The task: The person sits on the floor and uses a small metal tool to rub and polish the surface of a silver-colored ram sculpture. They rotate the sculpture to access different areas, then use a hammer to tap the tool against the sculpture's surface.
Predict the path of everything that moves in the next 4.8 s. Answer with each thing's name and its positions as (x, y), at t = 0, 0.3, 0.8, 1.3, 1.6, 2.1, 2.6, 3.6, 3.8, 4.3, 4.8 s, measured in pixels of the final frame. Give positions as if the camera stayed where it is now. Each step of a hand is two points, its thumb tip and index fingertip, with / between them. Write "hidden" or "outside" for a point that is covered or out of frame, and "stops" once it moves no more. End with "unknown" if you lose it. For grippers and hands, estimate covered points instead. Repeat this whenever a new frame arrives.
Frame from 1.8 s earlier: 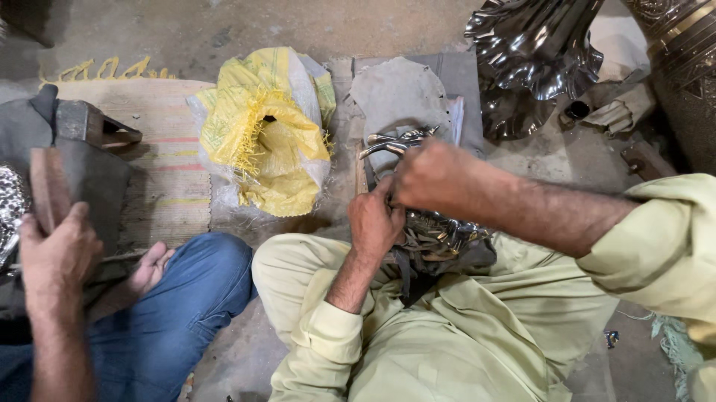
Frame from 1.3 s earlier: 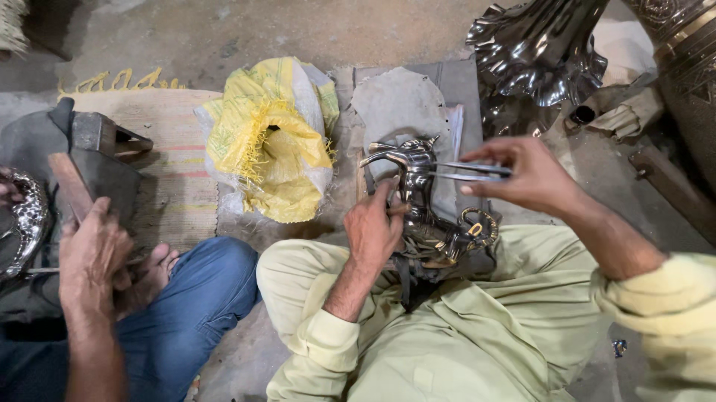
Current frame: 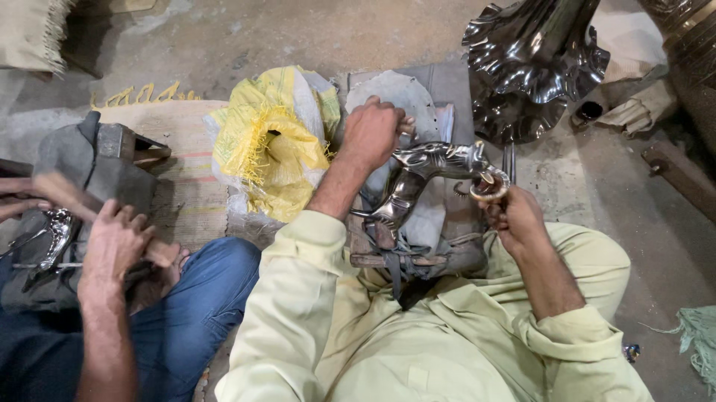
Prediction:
silver ram sculpture: (416, 173) (416, 177) (405, 184) (396, 186) (395, 184) (389, 197) (388, 197) (394, 201) (394, 200) (397, 198) (390, 193)
two-pronged metal tool: (508, 165) (507, 177) (448, 198) (433, 194) (420, 192) hidden hidden hidden hidden hidden hidden
small brown-handled chisel: hidden hidden (389, 194) (385, 196) (384, 195) (374, 180) (378, 192) hidden hidden hidden hidden
left hand: (399, 135)/(399, 134) (393, 158)/(401, 132) (398, 206)/(394, 157) (402, 205)/(391, 156) (393, 203)/(389, 158) (373, 190)/(393, 161) (388, 202)/(397, 190) (399, 202)/(398, 190) (398, 203)/(400, 187) (383, 187)/(396, 168) (376, 175)/(388, 160)
right hand: (502, 182)/(488, 189) (501, 190)/(491, 195) (450, 214)/(453, 187) (434, 207)/(435, 183) (424, 205)/(423, 184) (424, 196)/(406, 191) (427, 205)/(422, 205) (431, 195)/(425, 190) (432, 187)/(427, 183) (419, 194)/(420, 185) (420, 184)/(407, 184)

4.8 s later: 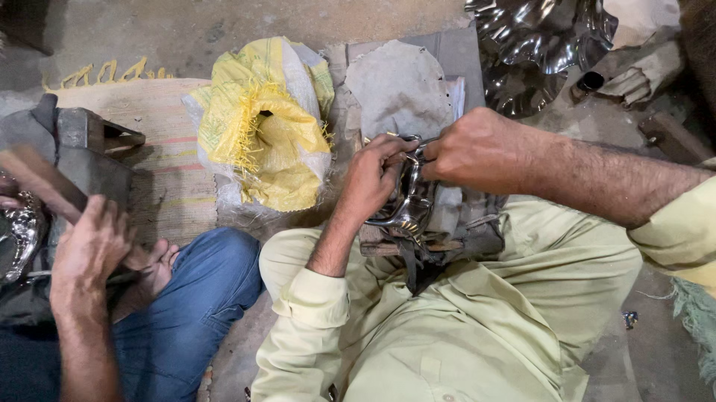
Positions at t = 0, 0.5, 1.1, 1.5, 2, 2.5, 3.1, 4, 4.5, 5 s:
silver ram sculpture: (414, 179) (417, 179) (417, 178) (417, 175) (427, 155) (430, 172) (414, 158) (410, 148) (405, 147) (393, 149)
two-pronged metal tool: hidden hidden hidden hidden hidden (509, 172) (499, 218) (473, 201) (467, 194) (441, 184)
small brown-handled chisel: hidden hidden hidden hidden hidden (400, 161) (385, 168) (387, 167) (384, 166) (375, 172)
left hand: (397, 160)/(412, 142) (397, 159)/(411, 141) (397, 158)/(410, 142) (398, 159)/(411, 141) (398, 167)/(412, 145) (411, 165)/(419, 139) (403, 166)/(377, 135) (442, 191)/(372, 149) (439, 189)/(369, 152) (406, 176)/(366, 156)
right hand: (452, 168)/(436, 169) (453, 187)/(458, 175) (452, 186)/(453, 186) (462, 181)/(444, 170) (426, 189)/(429, 184) (503, 195)/(507, 163) (484, 223)/(489, 197) (475, 215)/(476, 189) (469, 206)/(470, 180) (467, 184)/(447, 179)

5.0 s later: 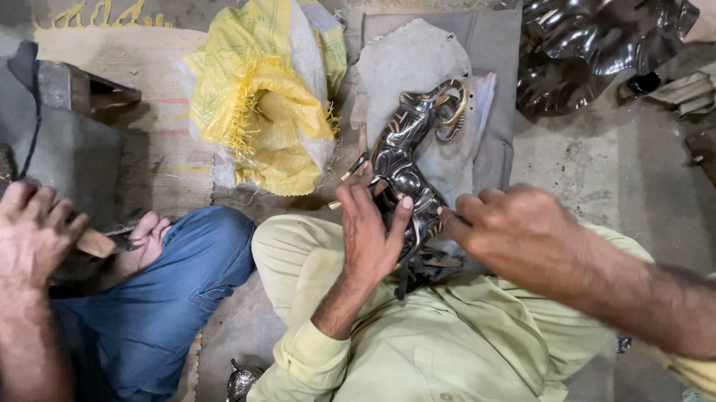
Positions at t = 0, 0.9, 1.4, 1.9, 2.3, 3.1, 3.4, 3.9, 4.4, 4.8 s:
silver ram sculpture: (401, 165) (396, 174) (400, 183) (401, 189) (402, 183) (413, 184) (413, 181) (413, 182) (405, 180) (397, 180)
two-pronged metal tool: (450, 217) (451, 222) (451, 226) (449, 229) (559, 244) (713, 265) hidden hidden hidden hidden
small brown-handled chisel: (376, 190) (373, 188) hidden hidden hidden (384, 202) (367, 233) (350, 186) (332, 138) (318, 99)
left hand: (412, 199)/(368, 169) (404, 201)/(363, 166) (402, 202)/(361, 168) (401, 205)/(362, 170) (403, 205)/(364, 169) (402, 210)/(369, 166) (387, 231)/(373, 204) (404, 281)/(405, 261) (357, 219)/(359, 206) (357, 93)/(357, 112)
right hand: (481, 223)/(458, 212) (467, 221)/(470, 211) (458, 243)/(451, 216) (450, 240)/(472, 234) (464, 245)/(473, 239) (694, 265)/(704, 263) (598, 296)/(611, 294) (669, 201)/(677, 188) (474, 123)/(473, 101) (481, 196)/(484, 188)

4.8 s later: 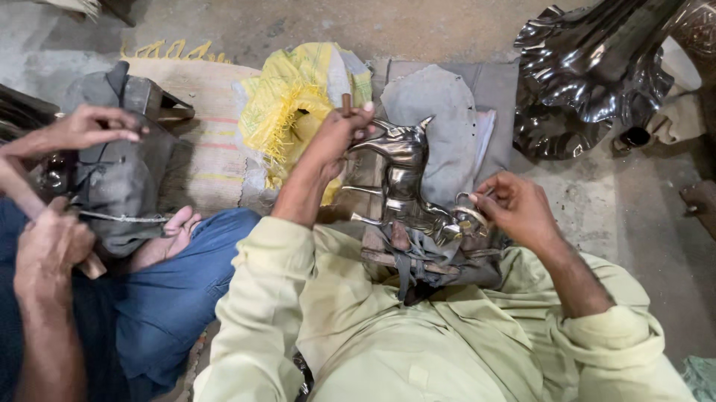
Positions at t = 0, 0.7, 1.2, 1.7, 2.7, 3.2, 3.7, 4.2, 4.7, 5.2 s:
silver ram sculpture: (404, 182) (419, 181) (424, 175) (426, 180) (427, 174) (425, 176) (426, 176) (428, 171) stops
thin gray strap: hidden hidden (407, 250) (403, 256) (451, 221) (435, 237) (413, 228) (407, 216) (413, 224) (413, 221)
left hand: (377, 107)/(376, 123) (360, 121)/(361, 115) (361, 245)/(374, 214) (378, 267)/(379, 252) (440, 222)/(431, 213) (402, 241)/(400, 238) (368, 202)/(371, 188) (365, 161)/(368, 154) (374, 199)/(364, 187) (267, 166)/(268, 151)
right hand: (473, 199)/(476, 195) (477, 206)/(467, 220) (477, 214)/(463, 222) (479, 249)/(475, 239) (477, 203)/(475, 207) (491, 219)/(475, 226) (493, 223)/(471, 221) (491, 220)/(469, 219) stops

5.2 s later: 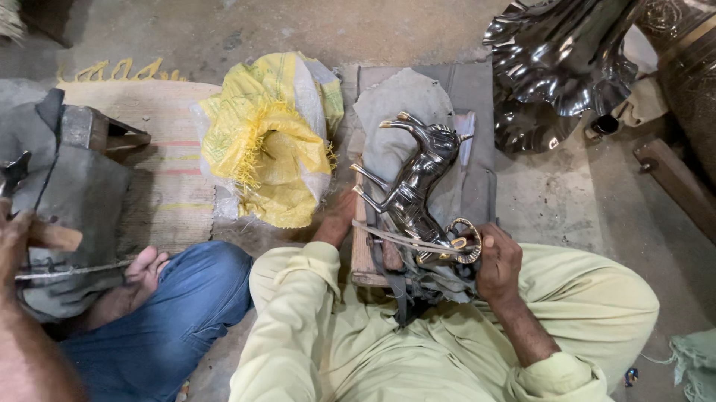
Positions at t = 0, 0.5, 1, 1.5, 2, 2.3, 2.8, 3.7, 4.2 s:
small brown-handled chisel: hidden hidden hidden (313, 226) (307, 231) (331, 234) (448, 167) (479, 183) (476, 178)
long dark bar mallet: hidden hidden hidden hidden hidden hidden (535, 288) (544, 219) (565, 208)
thin gray strap: (405, 240) (402, 242) (404, 241) (425, 239) stops
left hand: (237, 195)/(236, 178) (36, 199)/(48, 188) (175, 209)/(183, 194) (319, 223)/(319, 212) (321, 251)/(315, 230) (347, 250)/(343, 226) (439, 204)/(439, 179) (456, 203)/(471, 180) (453, 199)/(463, 174)
right hand: (490, 232)/(467, 233) (491, 233)/(468, 234) (491, 235)/(470, 236) (540, 244)/(520, 250) (447, 310)/(455, 301) (440, 309)/(452, 299) (534, 308)/(525, 276) (542, 238)/(554, 207) (545, 228)/(554, 206)

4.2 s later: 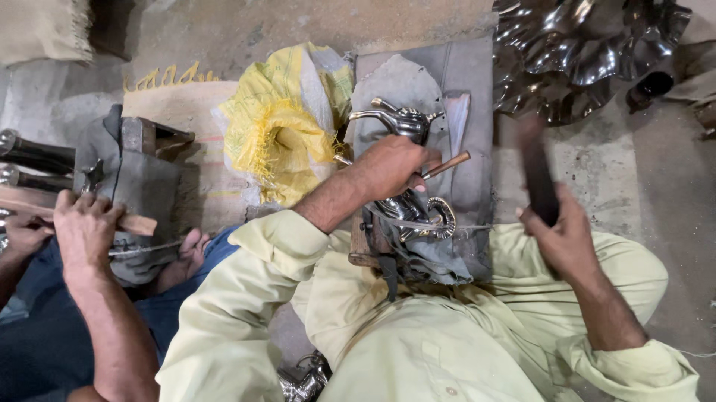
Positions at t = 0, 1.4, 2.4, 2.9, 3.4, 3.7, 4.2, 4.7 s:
small brown-handled chisel: (443, 168) hidden (422, 161) (410, 154) (386, 166) (381, 184) hidden hidden
long dark bar mallet: (541, 192) (487, 139) (524, 164) (520, 131) (485, 106) (483, 123) (468, 132) (459, 148)
left hand: (422, 189)/(431, 164) (394, 189)/(380, 186) (412, 185)/(412, 161) (406, 182)/(399, 162) (395, 184)/(383, 167) (390, 189)/(376, 180) (387, 195)/(374, 190) (383, 207)/(372, 196)
right hand: (520, 212)/(533, 189) (473, 142)/(459, 125) (514, 176)/(525, 142) (518, 157)/(515, 126) (472, 123)/(467, 87) (477, 128)/(447, 103) (461, 133)/(431, 120) (446, 149)/(427, 143)

